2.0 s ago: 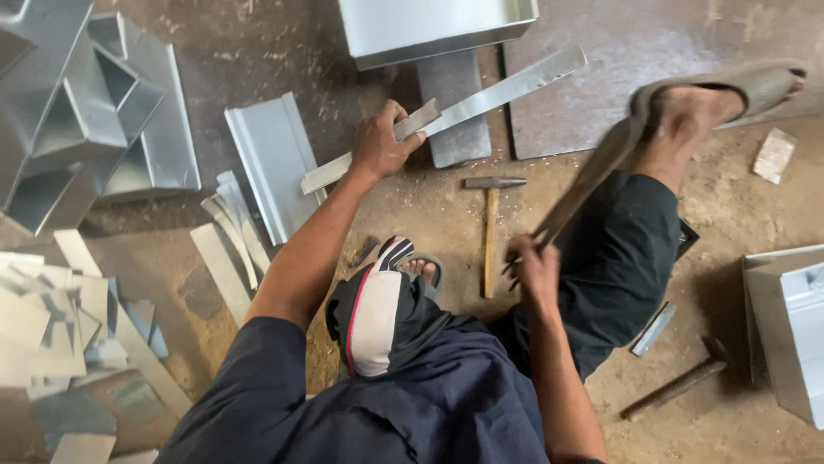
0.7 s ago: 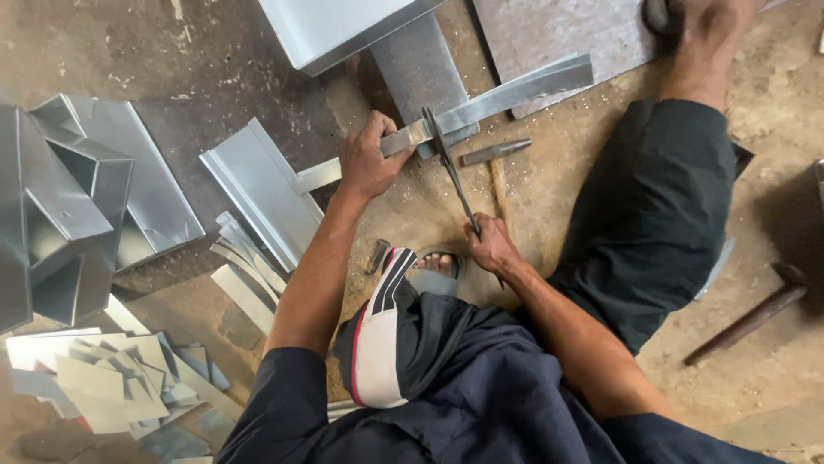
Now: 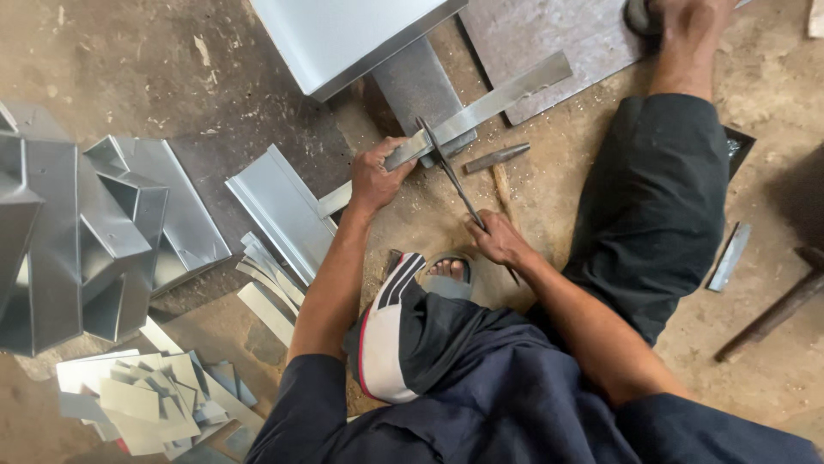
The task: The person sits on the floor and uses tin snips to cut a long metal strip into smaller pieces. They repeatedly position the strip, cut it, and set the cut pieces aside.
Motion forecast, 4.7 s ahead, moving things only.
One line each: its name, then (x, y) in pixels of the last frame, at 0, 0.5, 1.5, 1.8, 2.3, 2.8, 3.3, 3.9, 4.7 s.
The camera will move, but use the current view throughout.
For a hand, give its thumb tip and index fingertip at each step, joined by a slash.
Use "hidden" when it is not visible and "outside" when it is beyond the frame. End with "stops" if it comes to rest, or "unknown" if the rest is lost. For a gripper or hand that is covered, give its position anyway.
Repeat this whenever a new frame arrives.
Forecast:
long dark tin snips: (462, 193) (461, 191) (493, 192) (590, 167) (604, 138) stops
bundle of long metal strips: (402, 152) (397, 150) (386, 148) (419, 142) (419, 108) stops
pair of short metal strips: hidden hidden (518, 54) (518, 54) (518, 54) (523, 45) (537, 81) (437, 183) (463, 172)
pair of short metal strips: hidden hidden (567, 117) (567, 117) (588, 102) (596, 90) (614, 109) (578, 109) (502, 172)
left hand: (414, 161)/(409, 140) (413, 159)/(407, 137) (404, 154)/(388, 132) (452, 99)/(430, 73) (472, 73)/(479, 27) (514, 88)/(502, 38) (550, 83)/(541, 85) (443, 183)/(444, 173) (460, 157)/(470, 154)
right hand: (469, 221)/(481, 233) (467, 216)/(474, 224) (487, 222)/(493, 246) (570, 176)/(574, 194) (527, 124)/(561, 129) (562, 147)/(571, 138) (597, 130)/(598, 121) (559, 149)/(566, 143) (486, 197)/(482, 196)

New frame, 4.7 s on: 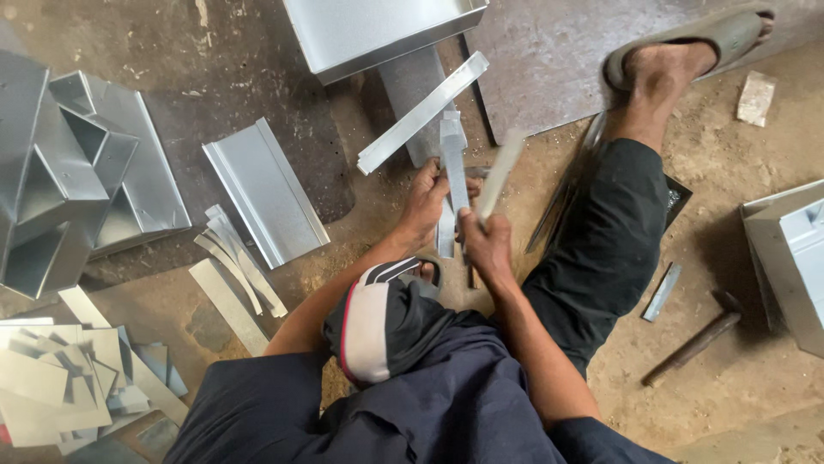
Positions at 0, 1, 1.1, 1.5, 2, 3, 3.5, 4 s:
pair of short metal strips: (452, 180) (452, 162) (451, 123) (456, 126) (474, 147) (471, 152) (456, 153) (469, 159)
pair of short metal strips: (497, 180) (475, 146) (464, 129) (450, 134) (469, 159) (468, 162) (464, 160) (483, 167)
left hand: (451, 166)/(460, 166) (450, 137)/(469, 137) (448, 123)/(471, 133) (454, 116)/(475, 122) (468, 93)/(477, 109) (456, 108)/(460, 131) (432, 112)/(412, 81) (437, 117)/(422, 87)
right hand: (470, 207)/(465, 207) (471, 192)/(479, 187) (456, 184)/(471, 165) (452, 182)/(453, 195) (480, 211)/(466, 211) (486, 206)/(472, 210) (493, 206)/(485, 201) (505, 202)/(492, 196)

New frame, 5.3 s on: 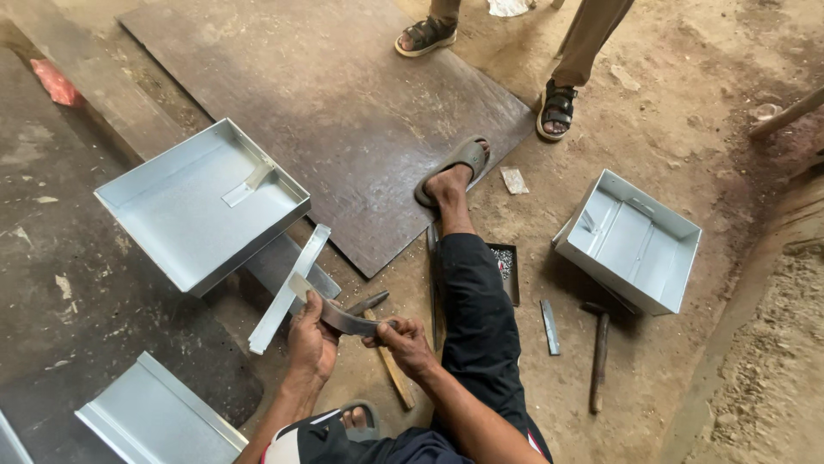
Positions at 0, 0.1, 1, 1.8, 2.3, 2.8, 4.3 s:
bundle of long metal strips: (290, 289) (290, 289) (290, 289) (290, 289) (290, 289) (288, 285) (381, 293)
pair of short metal strips: (335, 313) (334, 305) (176, 408) outside outside outside outside
pair of short metal strips: (335, 313) (334, 305) (176, 408) outside outside hidden hidden
left hand: (304, 293)/(324, 298) (304, 292)/(327, 295) (211, 408)/(188, 406) outside outside (283, 332)/(250, 300) (357, 362)/(355, 338)
right hand: (380, 323)/(374, 333) (381, 319)/(374, 328) (577, 234)/(502, 198) (427, 297)/(414, 307) (414, 314)/(412, 319) (392, 324)/(389, 332) (366, 318)/(366, 307)

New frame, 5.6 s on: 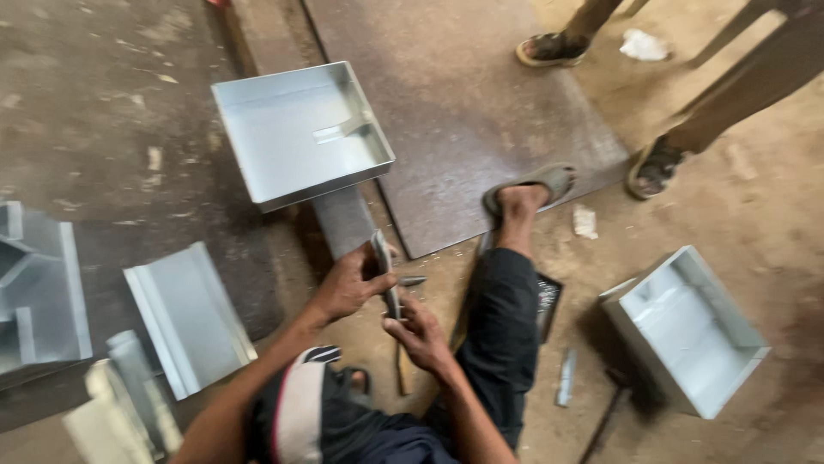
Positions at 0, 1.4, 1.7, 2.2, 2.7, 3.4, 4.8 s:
bundle of long metal strips: (386, 276) (332, 267) (217, 308) (204, 319) (217, 292) (389, 275) (388, 277)
left hand: (397, 279)/(396, 257) (324, 265)/(326, 264) (207, 293)/(199, 302) (193, 291)/(173, 287) (203, 281)/(202, 266) (387, 282)/(388, 264) (388, 285)/(389, 266)
right hand: (386, 322)/(386, 303) (358, 317)/(358, 324) (349, 340)/(345, 331) (377, 352)/(377, 353) (369, 340)/(367, 338) (390, 266)/(387, 254) (392, 268)/(392, 261)

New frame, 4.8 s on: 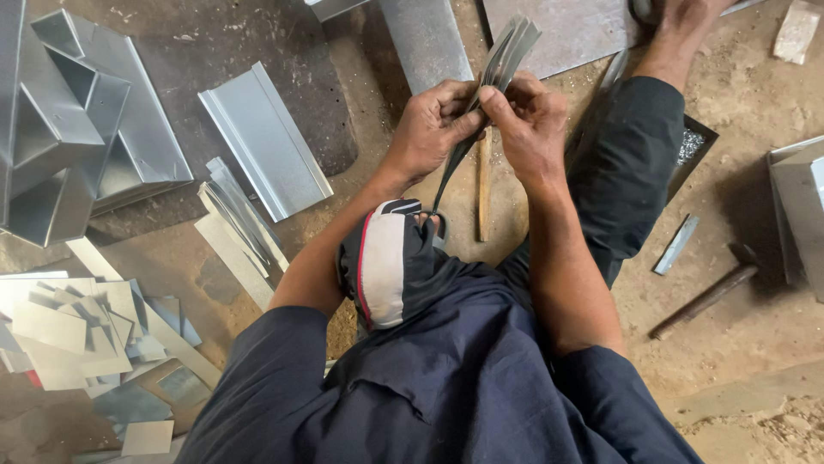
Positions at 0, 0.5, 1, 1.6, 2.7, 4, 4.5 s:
bundle of long metal strips: (479, 106) (479, 112) (440, 168) (464, 134) (456, 170) (467, 165) (462, 100)
left hand: (479, 116)/(484, 90) (474, 111)/(476, 85) (379, 65)/(397, 91) (341, 53)/(365, 64) (468, 184)/(464, 159) (469, 171)/(472, 173) (452, 112)/(441, 112)
right hand: (487, 93)/(489, 83) (496, 95)/(494, 87) (604, 94)/(558, 133) (675, 89)/(609, 114) (508, 151)/(487, 167) (481, 133)/(468, 162) (504, 39)/(493, 67)

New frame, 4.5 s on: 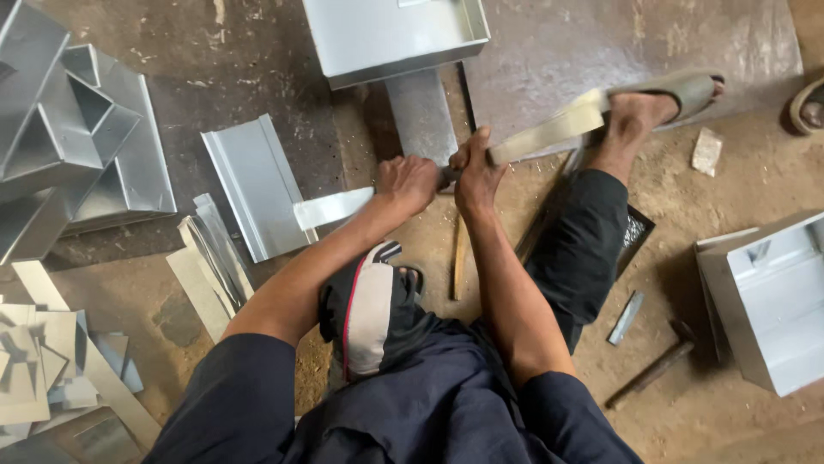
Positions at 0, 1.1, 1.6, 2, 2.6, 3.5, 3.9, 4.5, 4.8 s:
hammer with light wooden handle: (461, 238) (461, 238) (461, 238) (471, 227) (470, 177) (470, 172) (474, 168) (476, 233) (460, 248)
bundle of long metal strips: (447, 174) (444, 171) (422, 151) (426, 150) (427, 151) (432, 154) stops
left hand: (437, 183)/(426, 182) (426, 168)/(410, 161) (417, 157)/(407, 149) (407, 160)/(401, 159) (407, 160)/(396, 146) (408, 167)/(399, 150) (410, 166)/(398, 148) (403, 164)/(408, 143) (405, 185)/(404, 157)
right hand: (486, 132)/(476, 152) (505, 120)/(487, 151) (455, 201)/(478, 201) (461, 236)/(464, 248) (477, 205)/(474, 231) (474, 204)/(476, 232) (474, 199)/(476, 217) (483, 243)/(476, 276) (467, 209)/(479, 191)

